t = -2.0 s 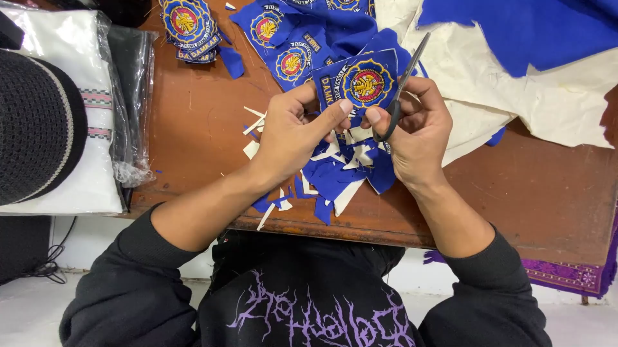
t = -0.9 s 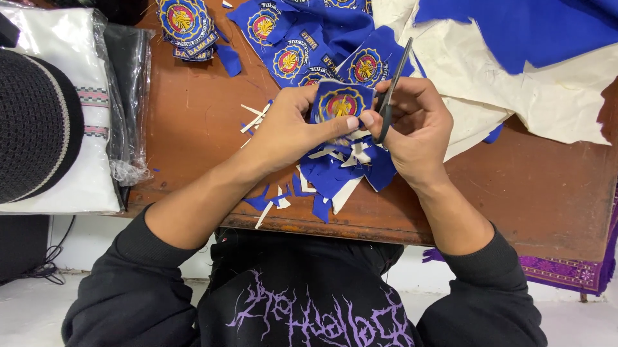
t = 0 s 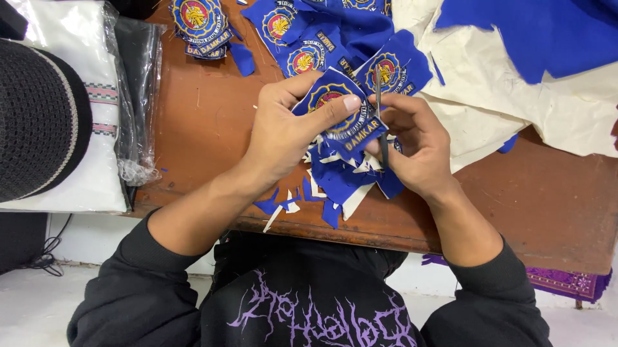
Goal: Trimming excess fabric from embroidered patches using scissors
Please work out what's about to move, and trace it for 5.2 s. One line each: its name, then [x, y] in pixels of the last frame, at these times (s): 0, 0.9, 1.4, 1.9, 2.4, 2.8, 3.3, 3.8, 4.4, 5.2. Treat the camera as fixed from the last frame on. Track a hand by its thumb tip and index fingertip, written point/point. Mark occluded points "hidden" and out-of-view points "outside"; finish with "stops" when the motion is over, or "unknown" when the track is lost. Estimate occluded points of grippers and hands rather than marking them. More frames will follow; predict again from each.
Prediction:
black-handled scissors: [380, 118] [370, 136] [371, 134] [371, 133] [370, 131] [370, 132] [369, 132] [370, 134] [377, 126] [370, 130]
left hand: [352, 103]/[351, 92] [348, 101]/[346, 107] [349, 103]/[346, 113] [350, 104]/[346, 111] [349, 103]/[344, 112] [349, 101]/[344, 111] [349, 101]/[344, 109] [349, 103]/[346, 107] [351, 103]/[355, 100] [351, 103]/[345, 112]
right hand: [365, 142]/[380, 92] [366, 160]/[359, 118] [366, 160]/[360, 120] [367, 159]/[353, 130] [362, 159]/[360, 116] [362, 160]/[360, 121] [361, 160]/[356, 157] [361, 160]/[354, 148] [366, 152]/[371, 111] [365, 157]/[354, 134]

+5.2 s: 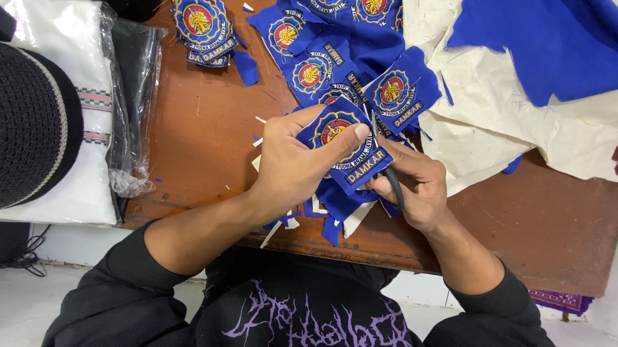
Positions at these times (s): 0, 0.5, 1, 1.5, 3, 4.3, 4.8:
blue embroidered DAMKAR patch: [344, 141] [342, 140] [344, 142] [344, 140] [343, 139] [381, 131] [384, 133]
black-handled scissors: [380, 152] [376, 151] [376, 153] [387, 144] [396, 125] [433, 125] [437, 124]
left hand: [364, 128]/[357, 136] [361, 126]/[353, 137] [363, 128]/[355, 138] [364, 127]/[359, 132] [363, 126]/[353, 136] [387, 129]/[380, 123] [382, 144]/[373, 144]
right hand: [374, 181]/[362, 155] [368, 179]/[361, 155] [366, 175]/[368, 135] [381, 168]/[383, 123] [386, 147]/[393, 113] [399, 144]/[419, 117] [398, 143]/[423, 115]

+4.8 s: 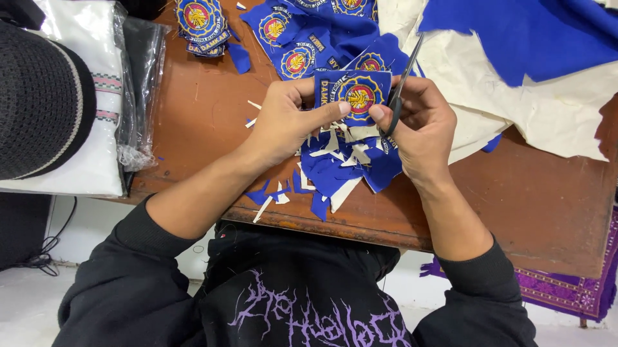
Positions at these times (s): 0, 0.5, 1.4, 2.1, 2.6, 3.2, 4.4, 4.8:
blue embroidered DAMKAR patch: [353, 97] [356, 108] [349, 115] [375, 82] [364, 81] [359, 70] [363, 74] [354, 86]
black-handled scissors: [400, 87] [398, 85] [394, 94] [424, 73] [412, 73] [406, 75] [397, 80] [394, 86]
left hand: [351, 105]/[345, 108] [348, 118]/[344, 119] [354, 103]/[362, 105] [344, 61]/[329, 85] [349, 95]/[343, 104] [344, 82]/[340, 98] [352, 93]/[349, 99] [360, 91]/[357, 93]
right hand: [366, 106]/[388, 81] [362, 113]/[373, 86] [360, 115]/[376, 87] [395, 89]/[418, 71] [380, 89]/[403, 68] [379, 90]/[398, 69] [366, 104]/[384, 82] [360, 105]/[384, 81]

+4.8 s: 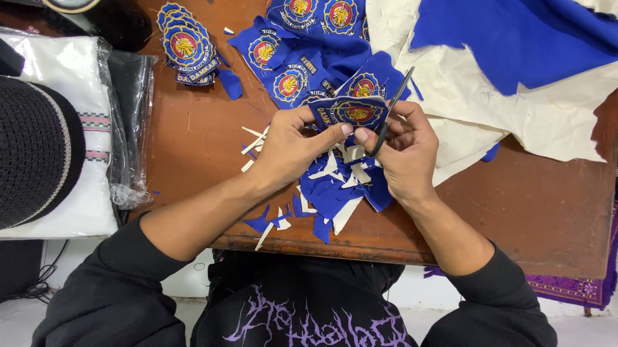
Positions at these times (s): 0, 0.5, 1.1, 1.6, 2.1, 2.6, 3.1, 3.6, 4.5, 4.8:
blue embroidered DAMKAR patch: [350, 114] [347, 98] [358, 102] [361, 102] [353, 105] [328, 70] [349, 85] [348, 85] [356, 98] [355, 98]
black-handled scissors: [390, 110] [407, 97] [408, 102] [403, 109] [399, 108] [386, 140] [371, 144] [365, 141] stops
left hand: [357, 121]/[354, 122] [350, 117]/[346, 128] [342, 118]/[335, 128] [336, 113]/[332, 113] [335, 107]/[318, 116] [309, 80]/[302, 84] [328, 105]/[316, 91] [329, 109]/[317, 100] [335, 116]/[326, 105] [334, 114]/[329, 103]
right hand: [357, 130]/[379, 104] [374, 117]/[393, 94] [374, 116]/[398, 97] [372, 126]/[399, 104] [370, 129]/[395, 107] [382, 160]/[380, 124] [378, 164]/[384, 133] [372, 165]/[381, 136] [372, 167]/[382, 141] [374, 166]/[382, 143]

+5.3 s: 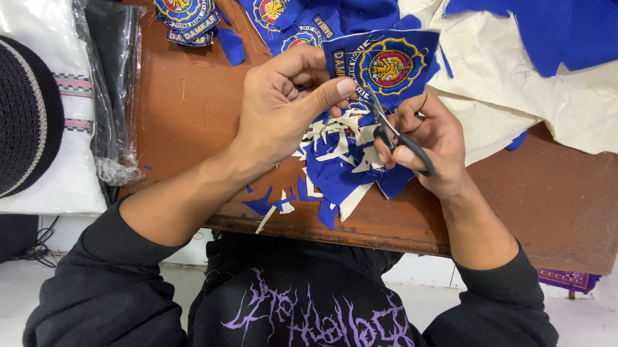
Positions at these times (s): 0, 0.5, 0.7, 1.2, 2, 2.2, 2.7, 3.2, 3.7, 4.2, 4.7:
left hand: [354, 86]/[344, 71] [351, 85]/[343, 67] [348, 82]/[341, 66] [349, 85]/[340, 72] [348, 85]/[331, 73] [350, 84]/[334, 75] [348, 84]/[339, 66] [348, 83]/[336, 72] [347, 82]/[333, 73] [350, 83]/[337, 76] [349, 82]/[330, 73]
right hand: [393, 153]/[407, 126] [384, 150]/[407, 128] [387, 154]/[405, 130] [388, 156]/[407, 130] [385, 156]/[406, 132] [385, 155]/[403, 131] [387, 155]/[405, 130] [385, 155]/[404, 130] [385, 154]/[405, 130] [384, 156]/[405, 131] [377, 154]/[404, 133]

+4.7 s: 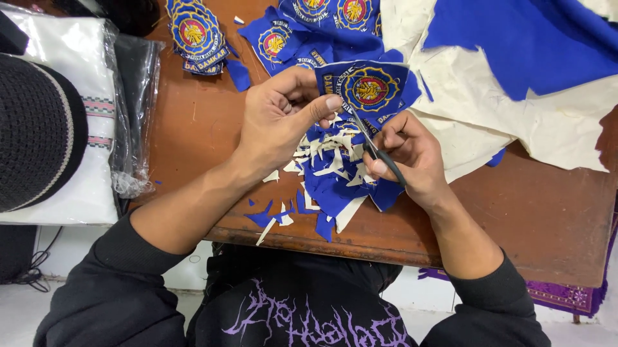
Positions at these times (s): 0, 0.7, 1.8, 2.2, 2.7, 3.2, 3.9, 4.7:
left hand: [340, 102]/[324, 95] [337, 99]/[332, 89] [334, 98]/[333, 87] [336, 98]/[335, 86] [339, 101]/[331, 92] [338, 97]/[328, 90] [335, 98]/[325, 87] [336, 103]/[322, 95]
right hand: [366, 164]/[389, 146] [373, 163]/[388, 142] [375, 162]/[367, 124] [371, 164]/[360, 131] [370, 161]/[355, 140] stops

